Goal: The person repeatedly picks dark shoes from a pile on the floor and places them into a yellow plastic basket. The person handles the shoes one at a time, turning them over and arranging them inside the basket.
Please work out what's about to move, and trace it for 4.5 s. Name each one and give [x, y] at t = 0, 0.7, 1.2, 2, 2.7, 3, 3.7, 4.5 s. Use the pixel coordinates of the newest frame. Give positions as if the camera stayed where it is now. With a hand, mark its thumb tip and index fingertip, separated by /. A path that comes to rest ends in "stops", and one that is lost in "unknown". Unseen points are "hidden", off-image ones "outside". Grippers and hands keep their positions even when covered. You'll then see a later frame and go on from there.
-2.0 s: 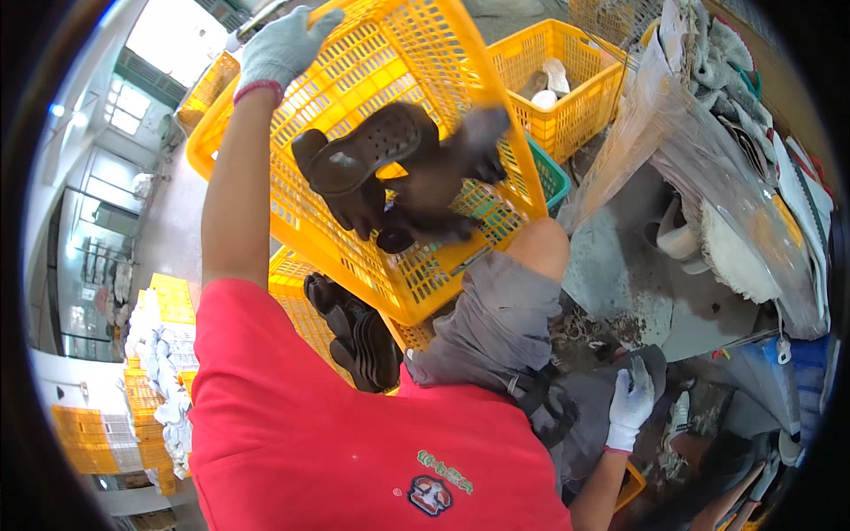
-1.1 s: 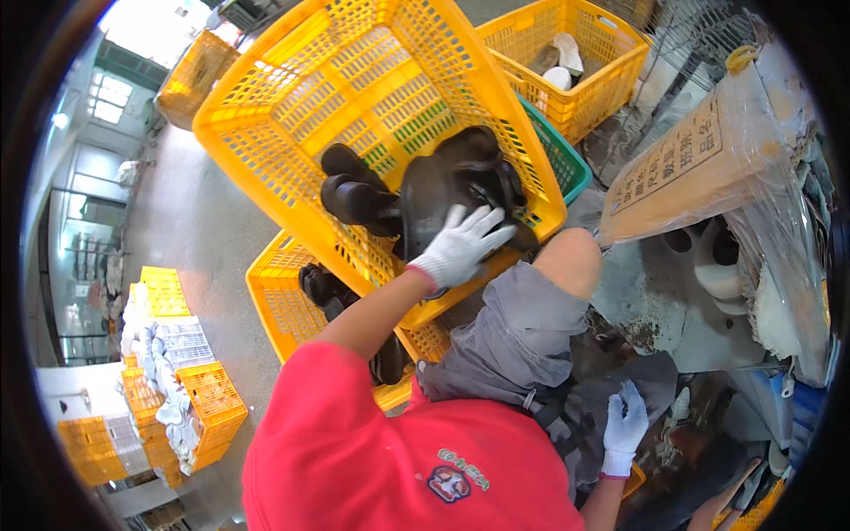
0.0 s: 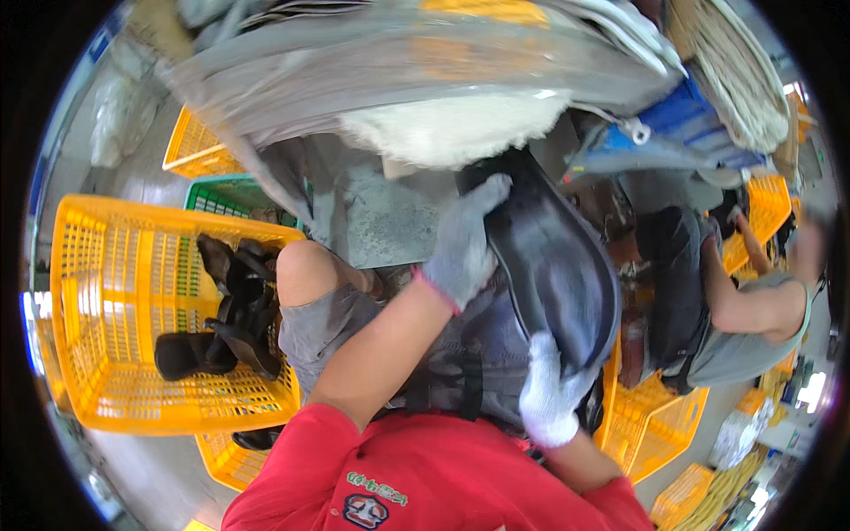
black shoe sole: [547, 259] [533, 172] [502, 211] [442, 248] [435, 194] [428, 233] [574, 345] hidden
black shoe sole: [246, 345] [246, 345] [246, 345] [246, 345] [246, 345] [246, 345] [246, 345] [228, 345]
left hand: [497, 180]/[518, 173] [499, 147]/[509, 150] [499, 170]/[501, 165] [414, 168]/[451, 167] [417, 174]/[454, 172] [423, 179]/[458, 180] [472, 277]/[467, 255] [223, 327]/[195, 347]
right hand: [532, 322]/[570, 283] [527, 208]/[573, 159] [496, 251]/[502, 195] [412, 256]/[425, 216] [421, 210]/[445, 179] [387, 224]/[405, 181] [563, 352]/[569, 353] [574, 352]/[580, 350]

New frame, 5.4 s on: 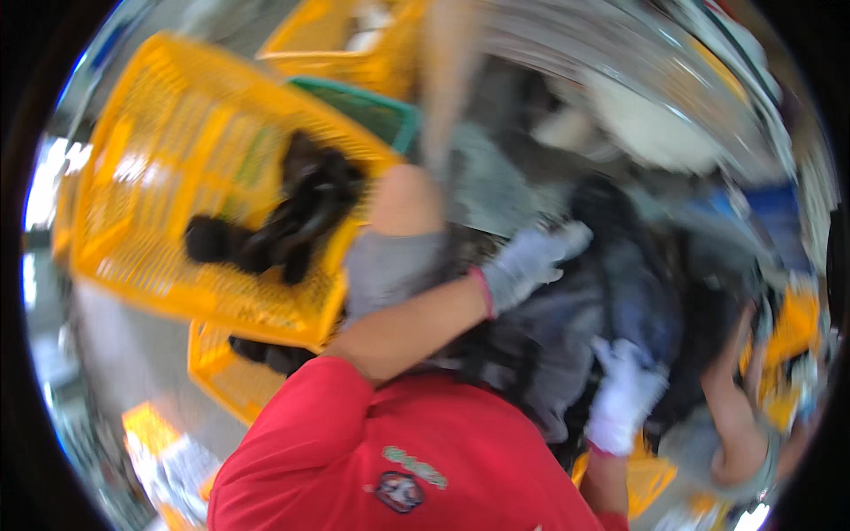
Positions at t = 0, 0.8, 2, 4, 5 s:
black shoe sole: [624, 272] [640, 216] [560, 171] hidden hidden
left hand: [587, 245]/[588, 236] [613, 170]/[616, 171] [565, 174]/[560, 156] [574, 274]/[587, 262] [552, 361]/[550, 345]
right hand: [622, 343]/[638, 325] [624, 223]/[665, 198] [549, 182]/[563, 169] [565, 435]/[573, 437] [616, 319]/[603, 303]

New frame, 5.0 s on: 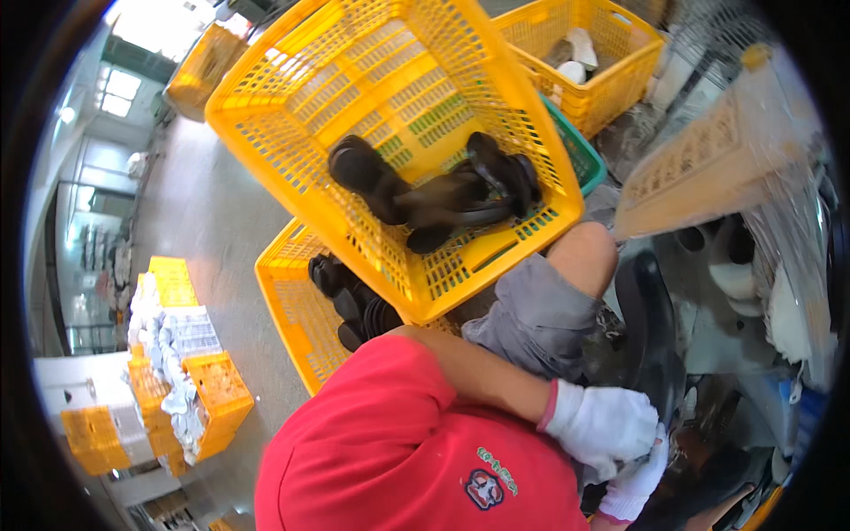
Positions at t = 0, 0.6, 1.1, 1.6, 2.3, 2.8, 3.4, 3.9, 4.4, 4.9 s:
black shoe sole: [651, 339] [721, 322] [729, 345] [695, 361] [673, 329] [671, 340] [693, 347] hidden hidden hidden
black shoe sole: hidden hidden hidden hidden hidden hidden hidden hidden [428, 208] [687, 408]
left hand: [623, 450]/[629, 438] [717, 285]/[711, 281] [720, 299]/[721, 308] [720, 324]/[719, 317] [698, 277]/[704, 284] [703, 273]/[708, 291] [685, 270]/[675, 294] [642, 361]/[645, 347] [428, 214]/[437, 211] [661, 362]/[662, 345]
right hand: [667, 439]/[663, 421] [735, 356]/[745, 339] [720, 383]/[759, 385] [694, 367]/[731, 343] [684, 310]/[691, 302] [646, 362]/[689, 336] [656, 399]/[680, 394] [559, 498]/[563, 500] [659, 461]/[680, 446] [671, 459]/[685, 451]

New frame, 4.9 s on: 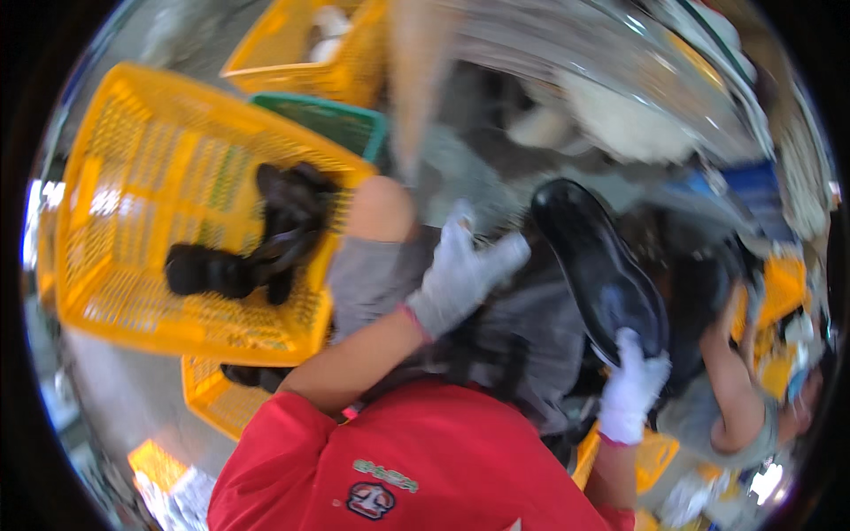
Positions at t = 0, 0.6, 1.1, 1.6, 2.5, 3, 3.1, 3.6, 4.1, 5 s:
black shoe sole: [600, 272] [529, 198] [571, 155] [579, 216] [530, 220] [540, 198] [539, 177] hidden hidden hidden
black shoe sole: hidden hidden hidden hidden hidden hidden hidden [267, 245] [257, 262] [620, 192]
left hand: [528, 256]/[520, 237] [514, 166]/[513, 155] [546, 138]/[545, 129] [585, 178]/[585, 173] [508, 133]/[545, 160] [504, 143]/[539, 161] [508, 148]/[538, 163] [390, 213]/[378, 197] [301, 213]/[297, 225] [574, 146]/[589, 149]
right hand: [620, 329]/[632, 310] [596, 159]/[583, 165] [600, 185]/[637, 166] [582, 272]/[589, 227] [502, 237]/[520, 182] [525, 228]/[550, 201] [522, 180]/[545, 169] [651, 369]/[659, 351] [628, 369]/[640, 355] [607, 234]/[616, 209]

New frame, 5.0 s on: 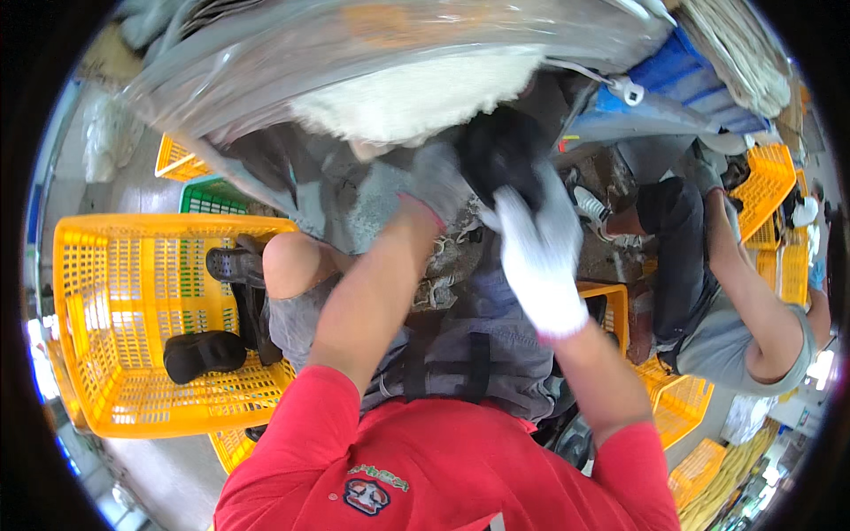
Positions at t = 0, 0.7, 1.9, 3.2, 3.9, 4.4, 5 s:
black shoe sole: [502, 157] [467, 114] [443, 228] [429, 225] [582, 374] hidden hidden
black shoe sole: [266, 325] [266, 325] [266, 325] [266, 325] [266, 314] [267, 308] [563, 241]
left hand: [453, 124]/[478, 119] [404, 133]/[413, 138] [426, 160]/[433, 150] [417, 156]/[446, 145] [467, 251]/[470, 231] [276, 303]/[262, 286] [472, 247]/[432, 203]
right hand: [511, 208]/[518, 174] [476, 147]/[504, 128] [402, 217]/[414, 186] [376, 193]/[401, 165] [600, 362]/[601, 361] [632, 325]/[634, 320] [605, 294]/[610, 273]

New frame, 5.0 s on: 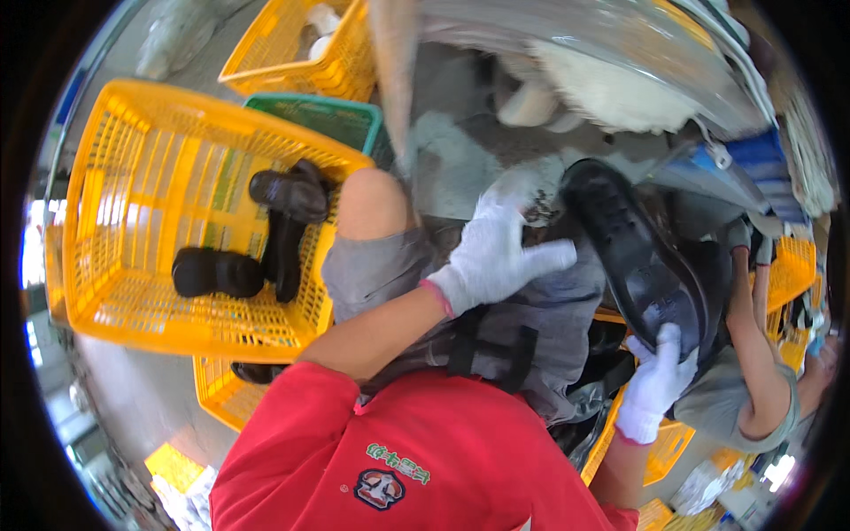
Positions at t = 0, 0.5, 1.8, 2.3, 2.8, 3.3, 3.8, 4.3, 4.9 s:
black shoe sole: [635, 259] [562, 159] [536, 198] [528, 202] [539, 171] [627, 286] hidden hidden hidden
black perforated shoe sole: [288, 194] [288, 194] [288, 194] [288, 194] [288, 194] [288, 194] [288, 194] [269, 195] [581, 242]
left hand: [570, 238]/[544, 187] [529, 144]/[517, 138] [535, 169]/[537, 155] [526, 134]/[549, 143] [533, 152]/[554, 158] [506, 182]/[517, 191] [377, 206]/[384, 206] [269, 200]/[276, 196] [558, 187]/[585, 198]
right hand: [660, 314]/[663, 299] [592, 137]/[590, 141] [520, 271]/[533, 237] [504, 205]/[507, 158] [516, 200]/[547, 175] [603, 309]/[628, 280] [621, 394]/[647, 382] [570, 240]/[569, 212] [578, 317]/[601, 286]

